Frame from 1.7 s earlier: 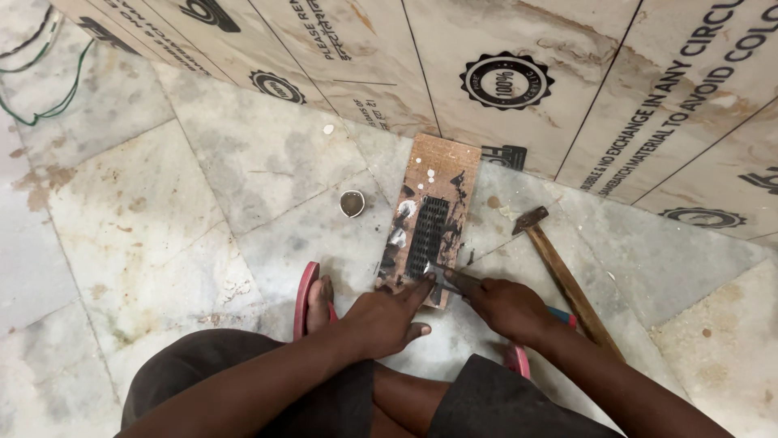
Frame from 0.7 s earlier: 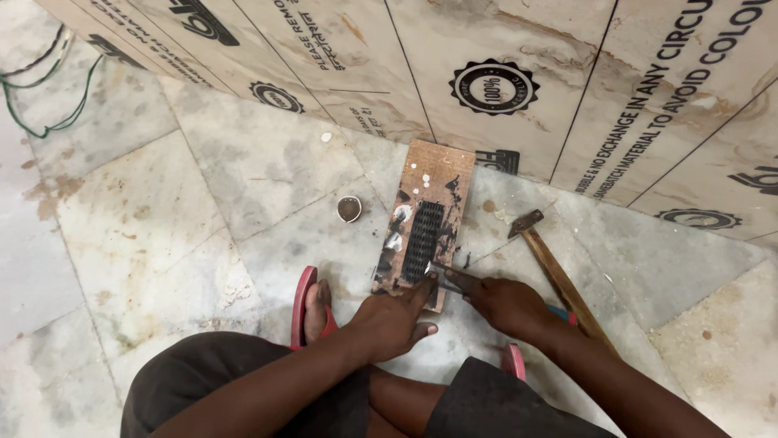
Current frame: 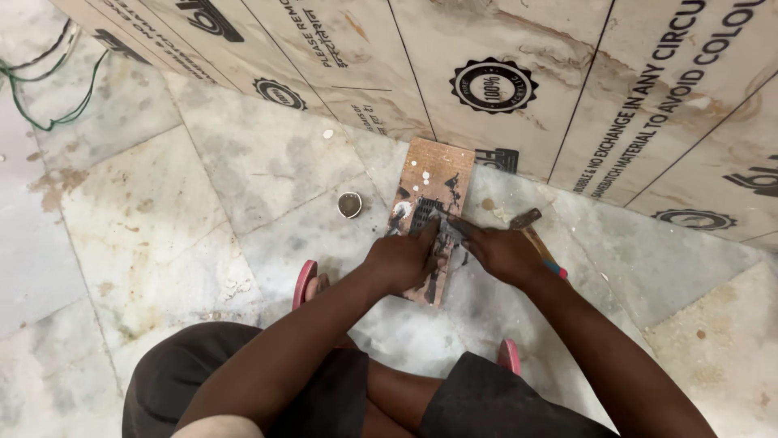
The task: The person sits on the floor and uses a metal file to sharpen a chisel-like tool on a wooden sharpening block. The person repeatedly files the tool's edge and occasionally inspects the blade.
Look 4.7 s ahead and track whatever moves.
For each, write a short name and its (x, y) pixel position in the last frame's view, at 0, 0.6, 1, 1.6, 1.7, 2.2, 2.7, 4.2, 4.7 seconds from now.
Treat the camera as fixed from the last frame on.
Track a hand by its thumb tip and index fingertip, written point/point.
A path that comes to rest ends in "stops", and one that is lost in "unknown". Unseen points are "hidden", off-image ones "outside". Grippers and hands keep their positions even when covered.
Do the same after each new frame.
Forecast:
wide chisel with blue and red handle: (500, 245) (494, 245) (491, 241) (491, 266) (489, 275) (492, 282) (490, 288) (507, 312) (489, 279)
left hand: (440, 264)/(431, 221) (437, 265)/(429, 224) (429, 267)/(423, 215) (427, 286)/(418, 240) (429, 307)/(421, 257) (437, 318)/(427, 259) (433, 327)/(422, 272) (388, 337)/(383, 317) (453, 322)/(438, 264)
right hand: (466, 248)/(457, 220) (466, 250)/(452, 219) (462, 243)/(447, 216) (453, 259)/(436, 232) (459, 283)/(437, 252) (460, 286)/(445, 259) (459, 293)/(443, 269) (483, 281)/(481, 291) (457, 284)/(454, 253)

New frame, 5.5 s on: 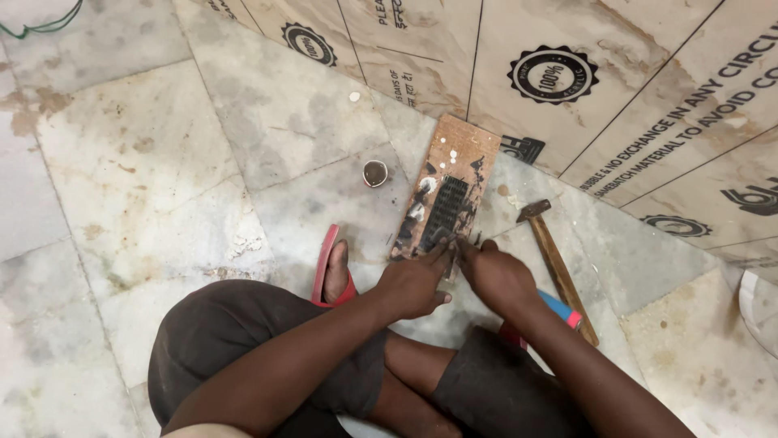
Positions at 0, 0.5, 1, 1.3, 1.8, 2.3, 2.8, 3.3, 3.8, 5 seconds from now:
wide chisel with blue and red handle: (508, 280) (510, 277) (510, 275) (511, 246) (511, 258) (509, 267) (508, 253) (505, 271) (493, 265) (506, 239)
left hand: (445, 303)/(450, 246) (440, 298)/(453, 243) (442, 291)/(453, 238) (444, 254)/(454, 212) (443, 265)/(450, 224) (441, 281)/(451, 232) (443, 267)/(453, 219) (422, 297)/(422, 270) (419, 272)/(432, 237) (430, 249)/(439, 206)
right hand: (463, 261)/(461, 237) (463, 260)/(462, 241) (466, 251)/(463, 234) (468, 225)/(467, 215) (464, 232)/(464, 223) (463, 237)/(474, 234) (464, 232)/(465, 216) (480, 259)/(477, 264) (466, 250)/(458, 228) (469, 234)/(456, 209)

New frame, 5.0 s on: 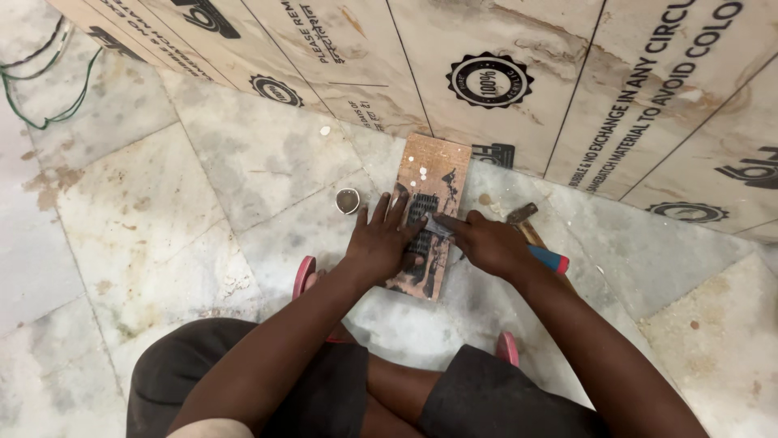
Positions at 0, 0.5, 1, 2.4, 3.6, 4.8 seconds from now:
wide chisel with blue and red handle: (496, 243) (497, 238) (492, 241) (489, 240) (497, 273) (493, 235)
left hand: (419, 264)/(422, 219) (417, 257)/(423, 213) (412, 260)/(420, 218) (413, 260)/(416, 217) (418, 306)/(424, 258) (444, 257)/(449, 229)
right hand: (456, 243)/(440, 220) (454, 236)/(441, 212) (450, 242)/(435, 218) (452, 241)/(436, 217) (457, 274)/(439, 248) (455, 241)/(441, 212)

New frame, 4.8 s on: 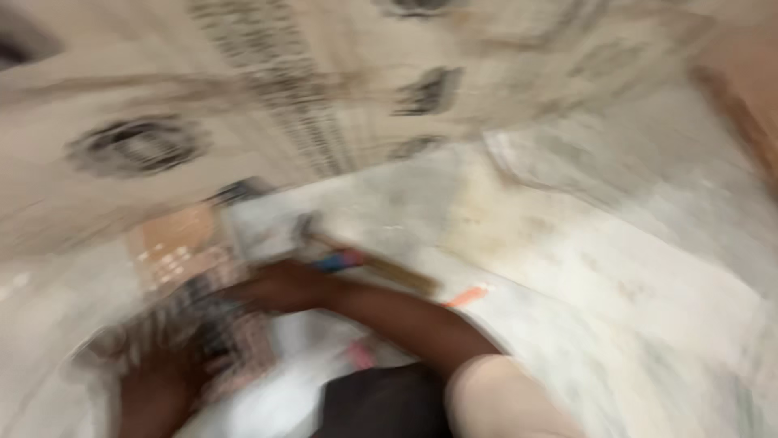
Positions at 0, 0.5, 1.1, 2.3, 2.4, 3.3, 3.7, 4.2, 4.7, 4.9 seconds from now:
wide chisel with blue and red handle: (282, 281) (301, 275) (322, 269) (311, 318) (300, 298) (299, 315) (303, 333) (303, 334) (304, 327) (289, 297)

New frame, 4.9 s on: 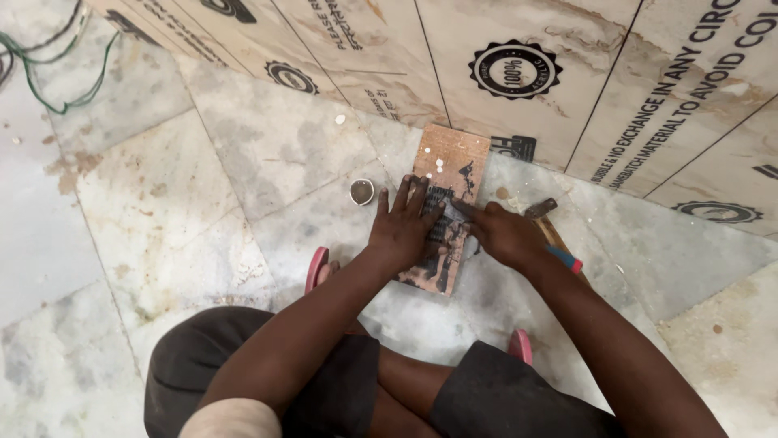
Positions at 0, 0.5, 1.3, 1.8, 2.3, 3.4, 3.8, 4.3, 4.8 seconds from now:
wide chisel with blue and red handle: (512, 237) (515, 240) (512, 273) (504, 262) (505, 258) (517, 244) (515, 266) (517, 257) (507, 291)
left hand: (443, 253)/(441, 205) (446, 254)/(443, 207) (425, 294)/(436, 250) (421, 289)/(425, 244) (421, 283)/(428, 235) (442, 254)/(447, 208) (431, 276)/(444, 233) (439, 272)/(445, 224) (417, 328)/(423, 281)
right hand: (469, 231)/(457, 203) (471, 232)/(459, 203) (471, 269)/(453, 243) (469, 258)/(445, 233) (462, 255)/(446, 227) (471, 236)/(461, 209) (472, 260)/(456, 231) (471, 253)/(458, 222) (451, 303)/(433, 270)

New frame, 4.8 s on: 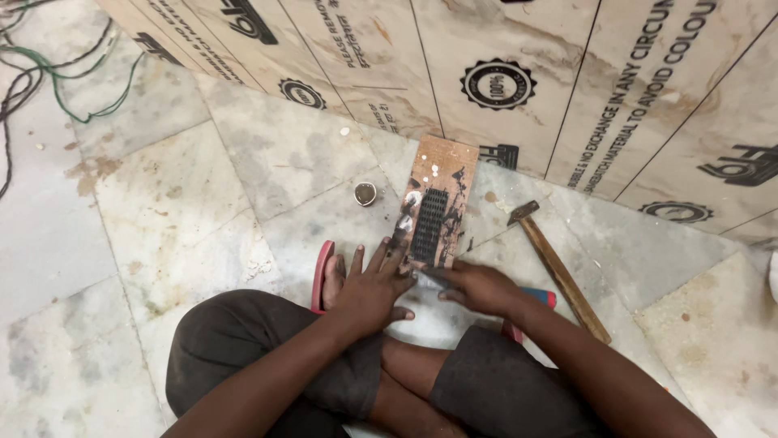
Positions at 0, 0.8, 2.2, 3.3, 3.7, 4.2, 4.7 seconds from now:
wide chisel with blue and red handle: (489, 287) (458, 339) (467, 330) (497, 228) (505, 237) (501, 257) (509, 284)
left hand: (408, 320)/(414, 279) (398, 287)/(403, 272) (407, 270)/(400, 249) (404, 281)/(388, 235) (404, 281)/(388, 237) (404, 279)/(389, 234) (401, 265)/(386, 228)
right hand: (439, 299)/(423, 270) (457, 288)/(425, 302) (451, 294)/(432, 284) (477, 223)/(469, 198) (482, 229)/(471, 207) (482, 254)/(467, 223) (478, 284)/(456, 257)

